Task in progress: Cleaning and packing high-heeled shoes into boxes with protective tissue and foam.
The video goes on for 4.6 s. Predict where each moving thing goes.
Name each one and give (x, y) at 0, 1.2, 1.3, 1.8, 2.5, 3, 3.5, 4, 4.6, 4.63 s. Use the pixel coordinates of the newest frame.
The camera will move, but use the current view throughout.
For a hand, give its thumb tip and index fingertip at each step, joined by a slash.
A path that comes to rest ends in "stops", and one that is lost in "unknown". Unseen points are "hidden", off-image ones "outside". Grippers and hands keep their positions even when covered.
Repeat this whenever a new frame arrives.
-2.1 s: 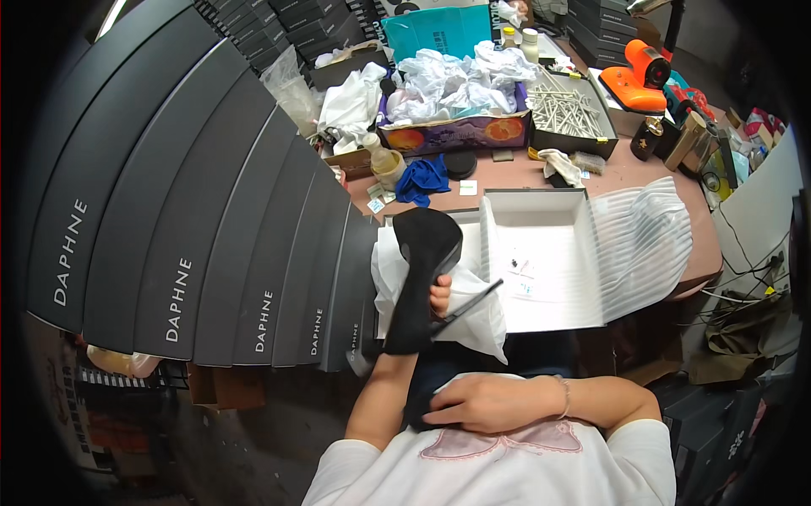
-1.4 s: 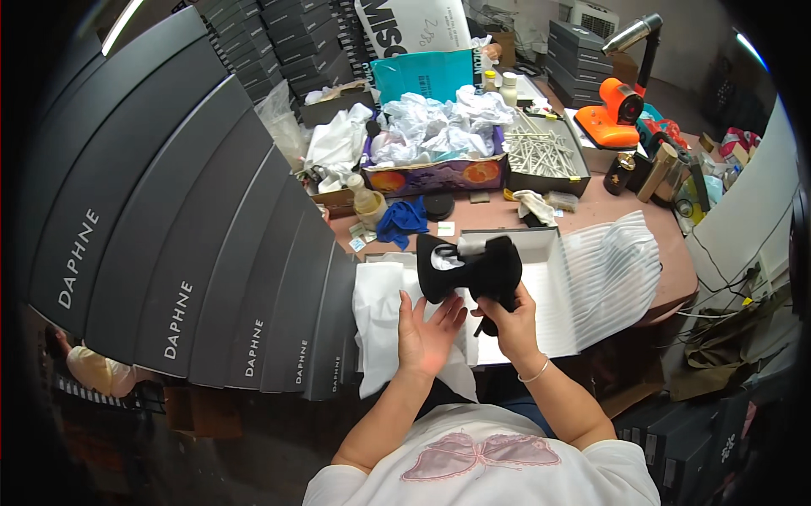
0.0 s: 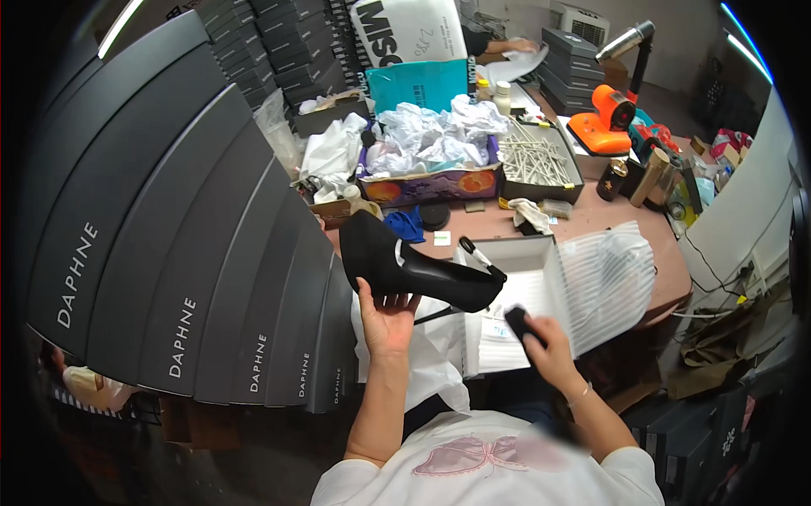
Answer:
black high-heeled shoe: (412, 271) (406, 325) (407, 322) (418, 322) (432, 332) (494, 290) (562, 309) (564, 306) (567, 335) (549, 344)
black oval cleaning sponge: (522, 325) (451, 326) (424, 396) (508, 216) (497, 232) stops
white fabric dust bag: (428, 361) (428, 361) (428, 361) (428, 361) (428, 361) (428, 361) (399, 344) (465, 277) (469, 210) (470, 214)
left hand: (361, 280)/(383, 270) (414, 312)/(440, 294) (414, 308)/(440, 290) (421, 309)/(453, 301) (443, 319)/(473, 311) (515, 341)/(487, 307) (384, 285)/(373, 279) (473, 210)/(454, 207) (451, 198)/(452, 162) (449, 211)/(448, 174)
right hand: (528, 331)/(522, 317) (449, 374)/(438, 353) (443, 407)/(426, 392) (511, 223)/(516, 202) (534, 305)/(535, 284) (528, 357)/(528, 307) (590, 361)/(551, 338) (596, 327)/(561, 320) (629, 411)/(583, 381) (620, 416)/(574, 387)

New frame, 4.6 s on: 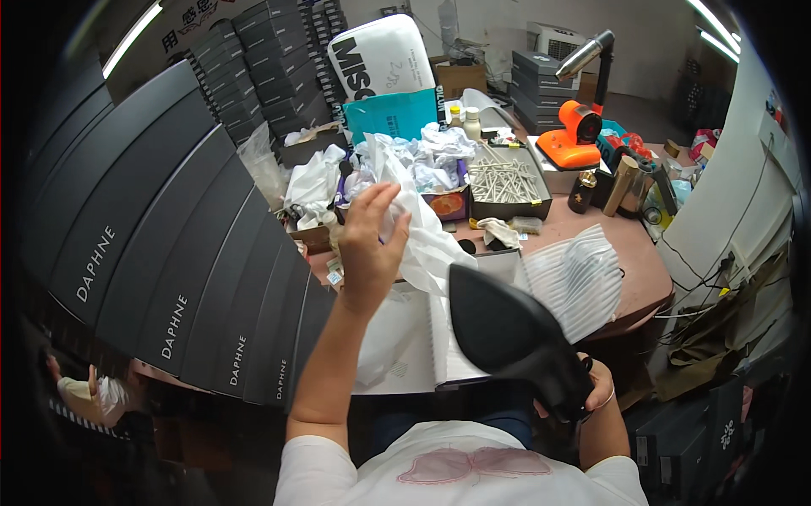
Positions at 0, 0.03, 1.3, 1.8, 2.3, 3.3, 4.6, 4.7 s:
black high-heeled shoe: (520, 336) (502, 346) (410, 335) (402, 295) (410, 292) hidden hidden hidden
white fabric dust bag: (421, 228) (422, 231) (349, 301) (396, 302) (405, 310) (452, 286) (482, 334) (475, 333)
left hand: (399, 217)/(396, 185) (399, 228)/(394, 196) (345, 353)/(343, 345) (413, 370)/(415, 363) (447, 407)/(454, 398) (461, 362)/(442, 330) (468, 308)/(470, 296) (447, 339)/(449, 337)
right hand: (591, 407)/(541, 380) (582, 414)/(531, 386) (408, 352)/(401, 330) (401, 338)/(397, 310) (426, 330)/(417, 307) (509, 339)/(501, 304) (486, 303)/(488, 282) (489, 299)/(498, 271)

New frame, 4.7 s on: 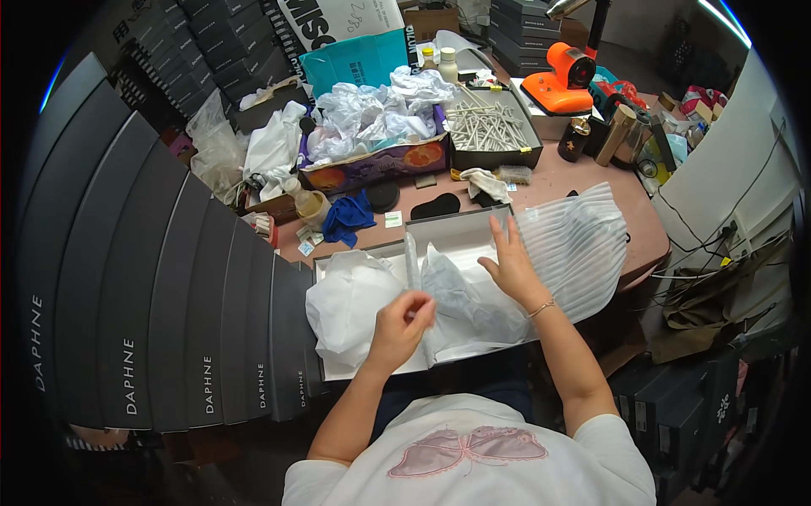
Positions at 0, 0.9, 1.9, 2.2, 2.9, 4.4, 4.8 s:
black high-heeled shoe: hidden hidden (581, 221) (608, 229) (374, 304) (389, 380) (382, 356)
black oval cleaning sponge: (435, 206) (435, 206) (435, 206) (435, 206) (435, 206) (381, 340) (446, 232)
white fabric dust bag: (466, 306) (468, 289) hidden hidden hidden hidden hidden
white ribbed foam sheet: (568, 253) (553, 269) (513, 266) (526, 272) stops
left hand: (435, 316)/(437, 312) (468, 352)/(472, 341) (507, 324)/(503, 302) (505, 286)/(503, 273) (366, 299)/(392, 292) (405, 379)/(412, 373) (381, 374)/(396, 371)
right hand: (479, 263)/(487, 231) (489, 324)/(487, 306) (566, 232)/(579, 223) (601, 230)/(602, 226) (432, 258)/(415, 228) (424, 259)/(404, 250) (450, 255)/(438, 239)

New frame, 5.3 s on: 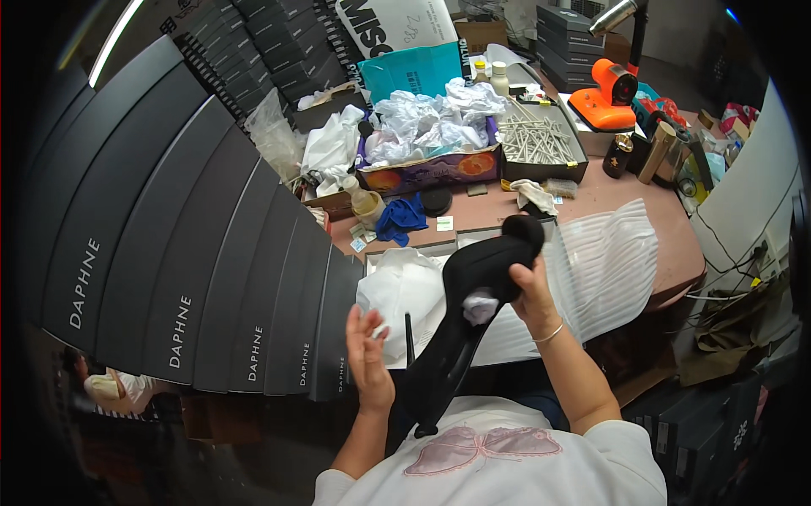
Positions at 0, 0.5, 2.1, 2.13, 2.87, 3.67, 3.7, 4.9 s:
black high-heeled shoe: (466, 321) (449, 328) (418, 284) (418, 284) (458, 298) (553, 264) (563, 262) (485, 331)
black oval cleaning sponge: (522, 235) (541, 277) (499, 192) stops
white fabric dust bag: (403, 297) (403, 297) (403, 297) (403, 297) (403, 297) (406, 300) (409, 293) (400, 246)
left hand: (375, 342)/(370, 311) (406, 333)/(430, 314) (391, 295)/(411, 276) (390, 292)/(405, 273) (439, 319)/(445, 294) (391, 248)/(384, 242) (390, 242)/(383, 237) (451, 298)/(482, 301)
right hand: (509, 271)/(505, 232) (542, 267)/(532, 264) (507, 284)/(505, 262) (514, 306)/(510, 286) (494, 339)/(501, 300) (610, 330)/(579, 305) (612, 331)/(583, 306) (493, 317)/(482, 301)

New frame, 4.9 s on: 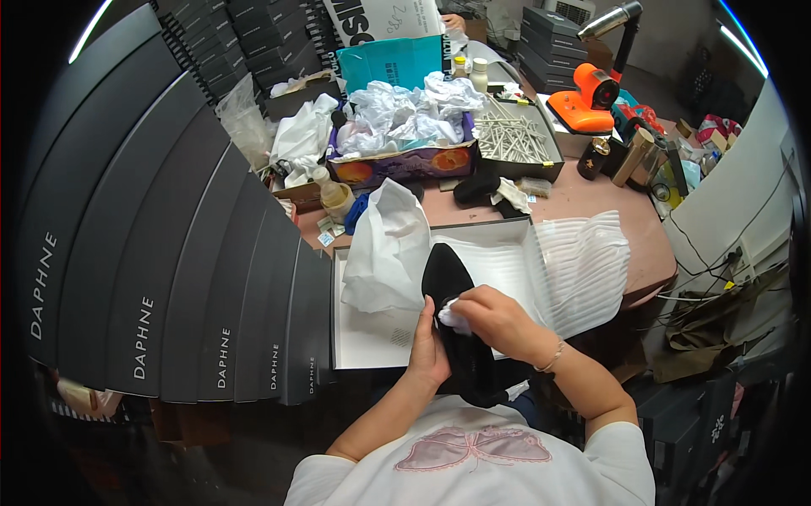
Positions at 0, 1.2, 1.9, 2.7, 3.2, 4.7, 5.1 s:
black high-heeled shoe: (461, 329) (481, 330) (484, 338) (452, 300) (520, 240) (449, 309) hidden
white fabric dust bag: (385, 248) (385, 248) (385, 248) (385, 248) (385, 248) (390, 276) (400, 248)
crumpled white tissue wad: (452, 315) (479, 313) (481, 321) (444, 278) (526, 223) hidden hidden
left hand: (426, 296)/(457, 299) (492, 358)/(479, 322) (494, 365)/(476, 327) (444, 301)/(474, 303) (464, 256)/(449, 227) (407, 354)/(419, 317) (442, 362)/(471, 337)
right hand: (470, 315)/(460, 299) (477, 318)/(480, 246) (473, 323)/(475, 262) (447, 390)/(445, 352) (541, 326)/(546, 290) (474, 317)/(446, 313) (459, 317)/(440, 303)

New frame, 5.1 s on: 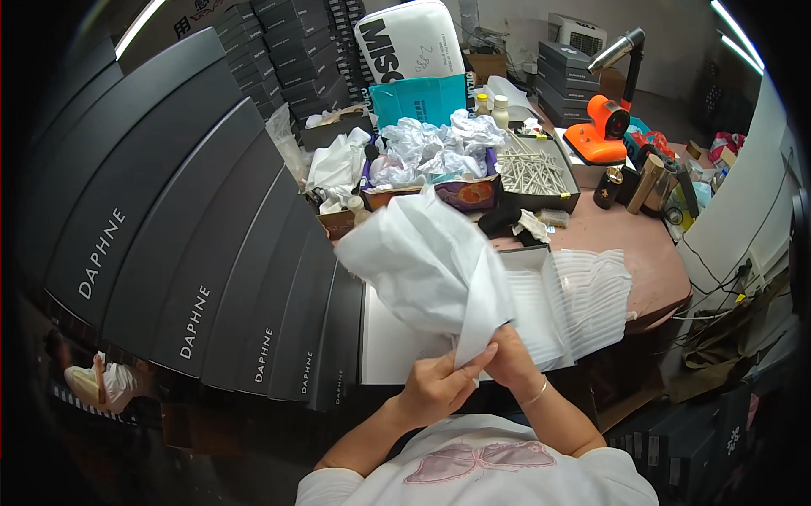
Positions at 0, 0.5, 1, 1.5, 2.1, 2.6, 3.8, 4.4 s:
white fabric dust bag: (428, 268) (474, 291) (412, 296) (517, 290) (503, 303) (498, 305) (498, 305) hidden
white ribbed foam sheet: (564, 304) (564, 304) (564, 304) (564, 304) (564, 304) (563, 296) (547, 285) (513, 320)
left hand: (464, 371)/(491, 345) (493, 410)/(511, 382) (381, 350)/(370, 322) (512, 300)/(499, 281) (526, 309)/(517, 300) (450, 359)/(445, 352) (425, 289)/(419, 283) (455, 367)/(448, 363)
right hand: (480, 333)/(463, 321) (479, 322)/(466, 299) (477, 385)/(462, 360) (533, 329)/(548, 304) (546, 350)/(543, 338) (541, 313)/(541, 297) (561, 281)/(547, 268) (493, 357)/(492, 303)

